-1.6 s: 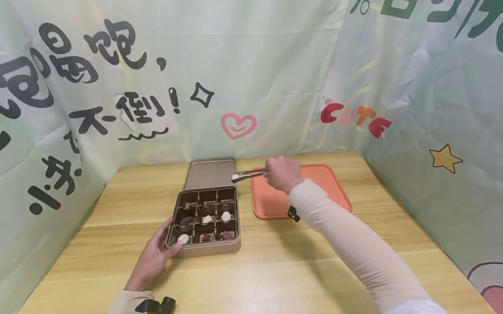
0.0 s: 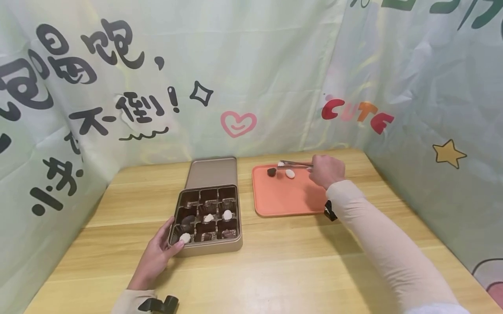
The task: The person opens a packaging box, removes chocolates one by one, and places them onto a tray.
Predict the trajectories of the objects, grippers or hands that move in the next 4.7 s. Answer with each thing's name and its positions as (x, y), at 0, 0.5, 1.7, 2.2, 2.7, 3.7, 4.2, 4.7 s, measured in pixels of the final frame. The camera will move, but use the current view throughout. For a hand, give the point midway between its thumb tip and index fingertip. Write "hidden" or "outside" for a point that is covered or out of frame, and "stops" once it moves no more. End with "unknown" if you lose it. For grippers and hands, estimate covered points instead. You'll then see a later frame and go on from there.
metal tongs: (299, 165) (309, 166) (316, 166) (303, 166) (283, 170) (240, 187) (221, 197) (209, 205)
white chocolate: (281, 164) (292, 165) (312, 177) stops
right hand: (317, 173) (327, 174) (334, 175) (322, 174) (304, 176) (259, 189) (241, 197) (229, 203)

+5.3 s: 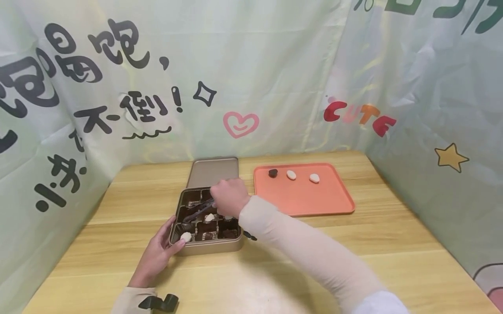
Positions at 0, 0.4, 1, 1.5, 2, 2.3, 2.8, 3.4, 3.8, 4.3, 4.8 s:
metal tongs: (201, 211) (196, 213) (195, 213) (197, 212) (196, 206) (202, 200) (211, 195) (233, 181) (252, 178) (276, 180) (293, 180)
dark oval chocolate: (189, 220) (189, 220) (190, 218) (190, 217) (186, 212) (187, 207) (191, 198) (212, 182) (231, 179) (255, 177) (274, 175)
right hand: (221, 205) (213, 205) (206, 202) (212, 201) (216, 198) (222, 198) (230, 196) (253, 185) (270, 185) (292, 186) (313, 188)

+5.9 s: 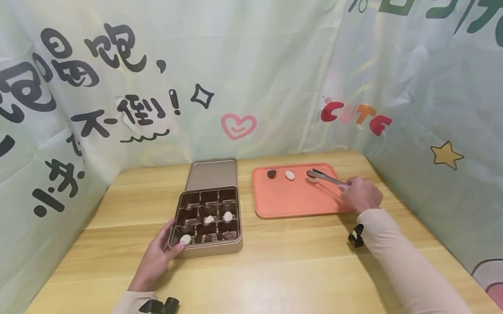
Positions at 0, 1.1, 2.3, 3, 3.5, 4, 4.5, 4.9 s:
metal tongs: (329, 179) (342, 178) (293, 178) (263, 184) (248, 192) (234, 198) (226, 203) (220, 208)
dark oval chocolate: (312, 174) (326, 180) stops
right hand: (347, 188) (359, 188) (311, 186) (280, 190) (266, 194) (253, 198) (246, 202) (238, 200)

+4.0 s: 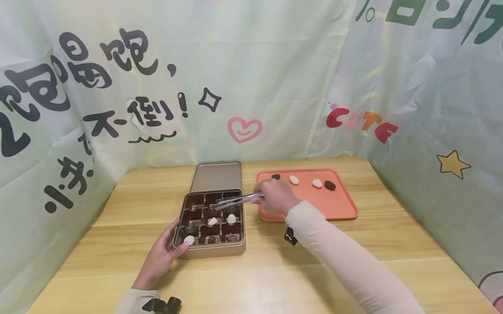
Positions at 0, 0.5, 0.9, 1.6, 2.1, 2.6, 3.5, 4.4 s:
metal tongs: (238, 201) (230, 205) (224, 210) (217, 215) (219, 213) (221, 206) (237, 189) (261, 182)
white shell-shaped chocolate: (213, 221) (213, 221) (213, 221) (212, 221) (213, 220) (212, 216) (221, 198) (243, 187)
right hand: (257, 201) (250, 204) (242, 202) (228, 204) (236, 201) (240, 199) (256, 192) (279, 188)

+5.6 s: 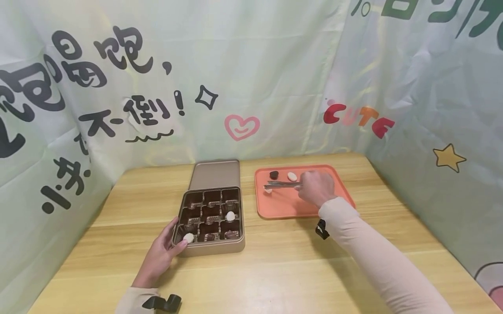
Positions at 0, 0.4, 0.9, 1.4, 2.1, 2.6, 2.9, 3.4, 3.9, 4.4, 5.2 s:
metal tongs: (284, 185) (285, 184) (272, 186) (259, 193) (246, 198) (242, 203) (236, 208) (232, 213) (233, 209) (241, 203) (260, 196)
white chocolate: (230, 216) (230, 216) (230, 216) (230, 216) (230, 216) (230, 216) (230, 216) (229, 215) (229, 211) (227, 208) (237, 195)
right hand: (304, 191) (304, 190) (291, 191) (276, 193) (265, 195) (262, 195) (254, 195) (244, 199) (250, 194) (261, 201) (280, 201)

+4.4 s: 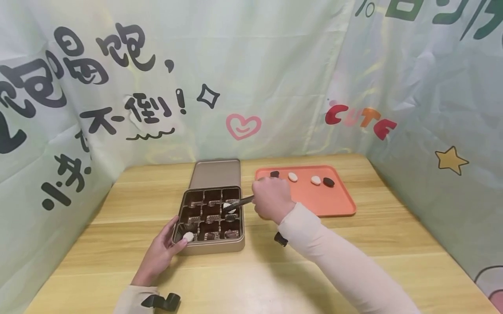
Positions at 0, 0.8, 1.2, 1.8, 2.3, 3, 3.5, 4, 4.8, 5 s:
metal tongs: (241, 202) (261, 196) (278, 192) (299, 190) (308, 191) (293, 191) (268, 191) (247, 198) (214, 215) (209, 218)
white chocolate: (228, 208) (238, 194) (256, 188) (278, 185) (288, 186) (285, 190) stops
right hand: (261, 201) (281, 201) (298, 199) (318, 198) (327, 199) (311, 197) (287, 198) (266, 201) (231, 208) (227, 211)

